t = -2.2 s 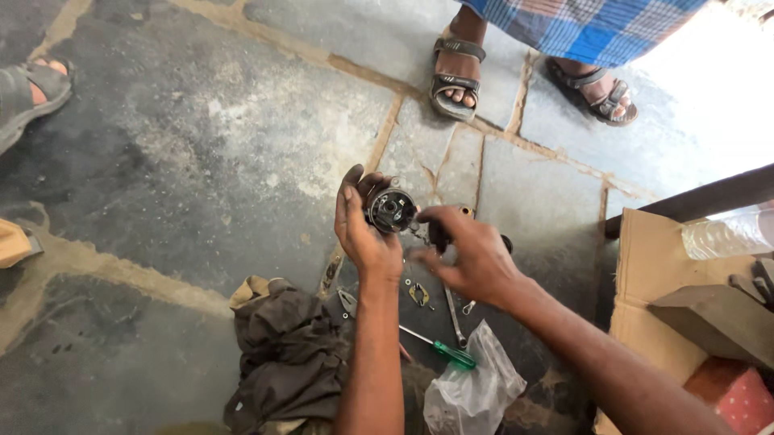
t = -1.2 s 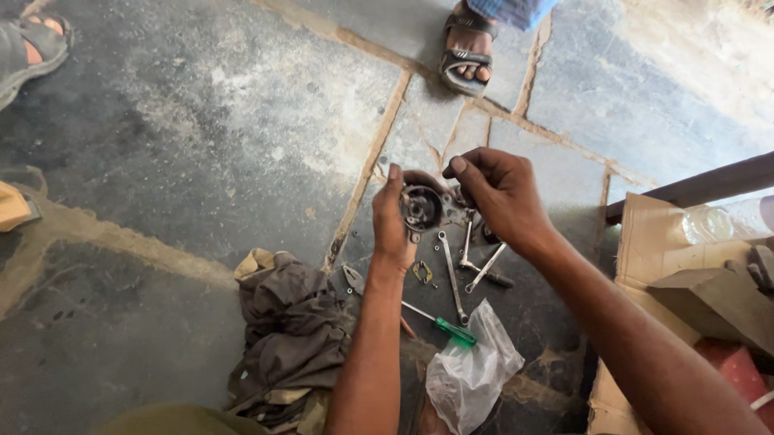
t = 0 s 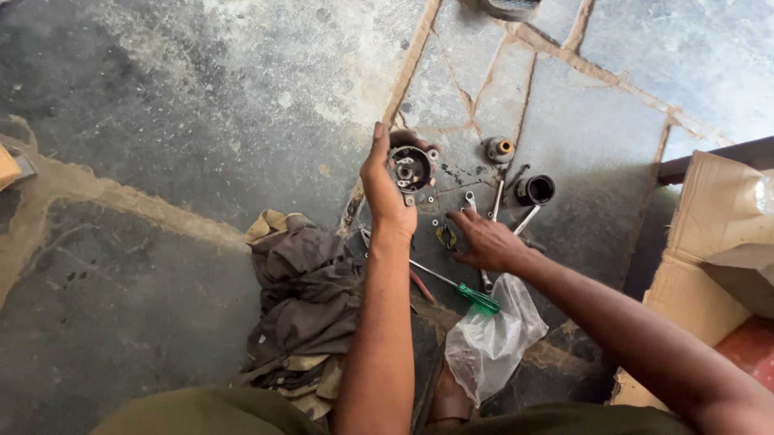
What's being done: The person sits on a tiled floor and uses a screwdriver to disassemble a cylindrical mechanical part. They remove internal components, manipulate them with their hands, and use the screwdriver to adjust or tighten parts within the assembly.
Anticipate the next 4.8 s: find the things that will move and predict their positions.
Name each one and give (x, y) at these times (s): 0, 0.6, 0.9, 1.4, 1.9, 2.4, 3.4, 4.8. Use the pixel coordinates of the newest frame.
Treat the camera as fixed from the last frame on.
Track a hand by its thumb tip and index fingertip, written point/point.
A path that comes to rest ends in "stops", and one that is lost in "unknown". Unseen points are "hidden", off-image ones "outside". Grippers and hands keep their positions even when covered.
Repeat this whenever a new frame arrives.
round metal motor end housing: (409, 168) (410, 165) (421, 174) (424, 182) (428, 187) (428, 190) (436, 193) (435, 196)
yellowish brush holder plate: (446, 236) (479, 147) (429, 169) (427, 184) (432, 181) (429, 184) (436, 186) (435, 188)
left hand: (375, 129)/(410, 139) (357, 122)/(417, 133) (364, 126)/(428, 134) (361, 126)/(437, 135) (369, 133)/(449, 140) (368, 135)/(450, 143) (385, 135)/(461, 155) (390, 132)/(464, 160)
right hand: (455, 259)/(452, 213) (479, 170)/(476, 134) (459, 199)/(446, 180) (467, 214)/(437, 200) (467, 216)/(437, 205) (452, 215)/(466, 187) (449, 209)/(484, 152) (443, 217)/(439, 195)

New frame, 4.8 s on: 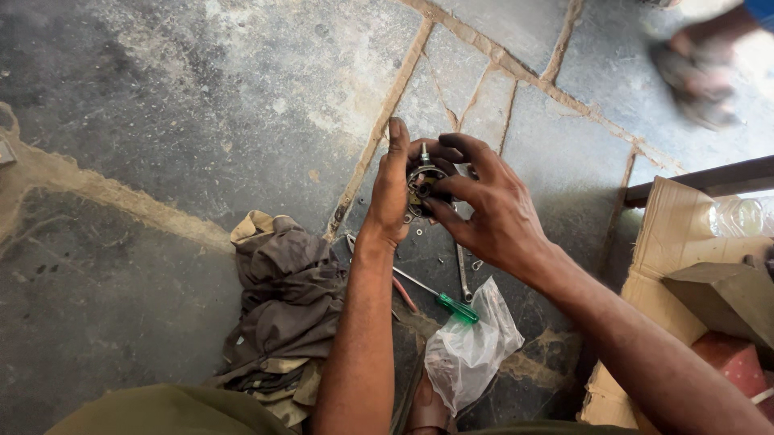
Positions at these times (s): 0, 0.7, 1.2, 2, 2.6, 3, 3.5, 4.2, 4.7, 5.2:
round metal motor end housing: (426, 190) (432, 190) (427, 183) (437, 180) (432, 180) (431, 180) (431, 180) (409, 222) (418, 226) (429, 223)
yellowish brush holder plate: (424, 186) (430, 188) (426, 183) (435, 182) (431, 183) (429, 182) (430, 182) (408, 223) (417, 226) (429, 223)
left hand: (388, 127)/(453, 159) (400, 129)/(456, 162) (386, 130)/(446, 151) (377, 157)/(433, 158) (376, 155)/(429, 159) (374, 154)/(426, 158) (375, 152)/(426, 156) (395, 187)/(414, 197) (411, 190)/(422, 197) (422, 188)/(434, 196)
right hand: (433, 211)/(430, 190) (440, 205)/(439, 188) (439, 206)/(441, 186) (454, 191)/(455, 171) (451, 194)/(453, 178) (448, 193)/(450, 177) (447, 194)/(449, 178) (462, 262)/(464, 252) (491, 261)/(493, 253) (494, 248)/(492, 238)

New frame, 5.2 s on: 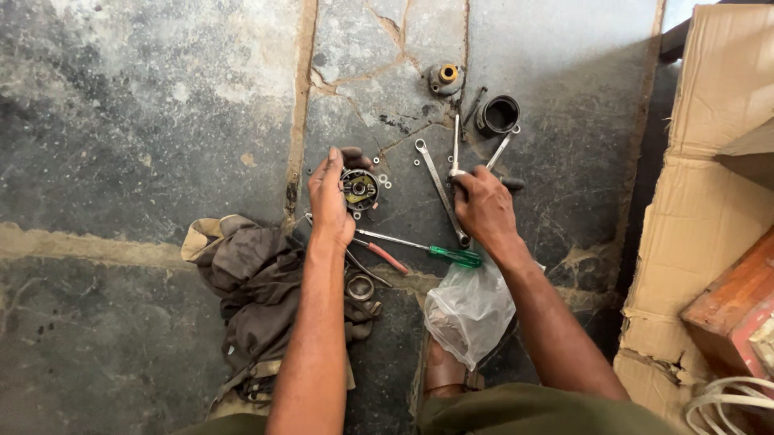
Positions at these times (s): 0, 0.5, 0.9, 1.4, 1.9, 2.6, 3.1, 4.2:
round metal motor end housing: (358, 190) (363, 200) (371, 196) (377, 193) (373, 195) (370, 198) (369, 195) (341, 181)
yellowish brush holder plate: (358, 190) (363, 200) (371, 196) (377, 193) (374, 196) (370, 199) (369, 196) (341, 181)
left hand: (334, 150)/(356, 154) (344, 157)/(367, 165) (355, 151)/(382, 149) (351, 153)/(377, 138) (348, 157)/(377, 140) (346, 160)/(372, 139) (345, 157)/(369, 134) (301, 151)/(325, 112)
right hand: (460, 190)/(456, 178) (442, 186)/(449, 180) (424, 159)/(428, 143) (376, 161)/(382, 144) (377, 166)/(363, 152) (375, 168)/(359, 154) (371, 162)/(355, 143) (361, 148)/(366, 128)

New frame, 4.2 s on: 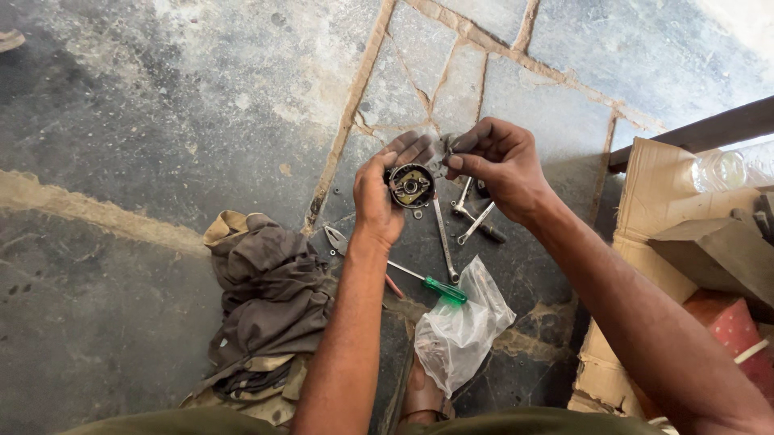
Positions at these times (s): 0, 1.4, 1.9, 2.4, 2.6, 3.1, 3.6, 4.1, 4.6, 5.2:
left hand: (391, 157)/(412, 135) (397, 159)/(422, 136) (399, 162)/(423, 139) (390, 162)/(410, 137) (384, 167)/(403, 138) (392, 167)/(410, 141) (387, 165)/(405, 138) (379, 166)/(398, 138) (380, 163)/(398, 133) (378, 168)/(391, 134)
right hand: (454, 158)/(459, 147) (421, 208)/(412, 199) (423, 207)/(413, 198) (417, 202)/(412, 188) (415, 203)/(407, 189) (421, 204)/(414, 192) (419, 202)/(414, 194) (412, 200)/(412, 186) stops

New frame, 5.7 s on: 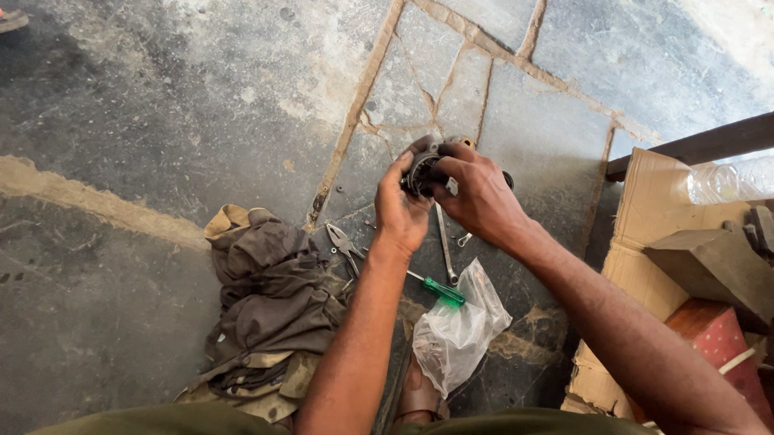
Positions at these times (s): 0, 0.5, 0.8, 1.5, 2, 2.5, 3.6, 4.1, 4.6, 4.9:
round metal motor end housing: (424, 174) (420, 170) (421, 171) (426, 175) (423, 177) (395, 167) stops
yellowish brush holder plate: (417, 175) (419, 171) (421, 173) (421, 176) (422, 178) (393, 167) (393, 171) (398, 163) stops
green-handled screwdriver: (427, 282) (427, 282) (427, 282) (427, 282) (427, 282) (427, 277) (472, 161) (462, 168) (461, 168) (453, 167)
left hand: (407, 155)/(428, 141) (396, 154)/(417, 138) (398, 155)/(420, 140) (405, 159)/(428, 147) (401, 162)/(422, 150) (373, 150)/(398, 147) (396, 147)/(391, 138) (419, 163)/(401, 142) stops
right hand: (438, 191)/(432, 174) (445, 175)/(443, 169) (436, 191)/(427, 179) (441, 192)/(435, 180) (437, 183)/(435, 178) (437, 295)/(437, 271) (522, 156)/(564, 129) (504, 160)/(542, 135) (498, 162)/(537, 136) (495, 160)/(532, 134)

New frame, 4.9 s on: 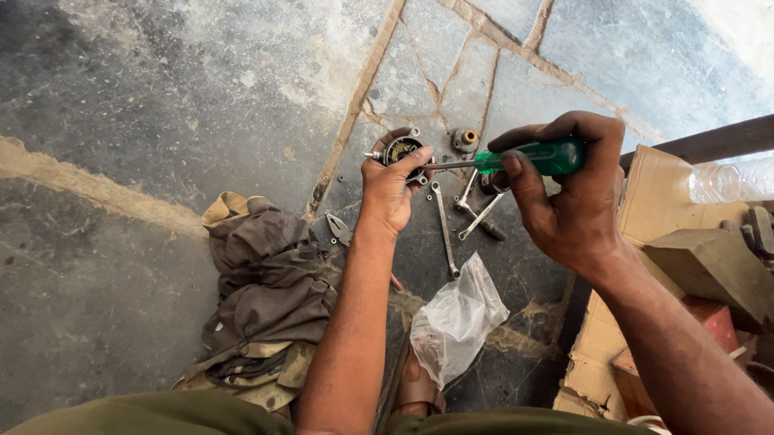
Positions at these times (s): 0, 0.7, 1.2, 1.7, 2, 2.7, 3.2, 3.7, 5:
round metal motor end housing: (404, 157) (402, 155) (406, 154) (399, 154) (391, 154) (390, 154) (381, 157) (384, 157) (377, 159)
yellowish brush holder plate: (403, 153) (400, 151) (404, 153) (397, 154) (393, 153) (390, 152) (379, 156) (382, 156) (374, 158)
green-handled screwdriver: (480, 163) (465, 165) (465, 168) (452, 177) (441, 181) (429, 191) (430, 190) (439, 189) (432, 188)
left hand: (426, 153)/(408, 131) (422, 152)/(404, 131) (386, 129)/(404, 127) (382, 133)/(394, 127) (390, 147)/(398, 135) (385, 154)/(377, 131) (340, 146)/(368, 129) (348, 145)/(372, 129) (343, 147)/(363, 131)
right hand: (511, 155)/(554, 130) (493, 170)/(535, 137) (486, 178)/(528, 147) (462, 204)/(490, 165) (459, 209)/(482, 174) (464, 228)/(445, 208) (441, 231)/(462, 194) (450, 227)/(478, 190) (450, 224)/(482, 198)

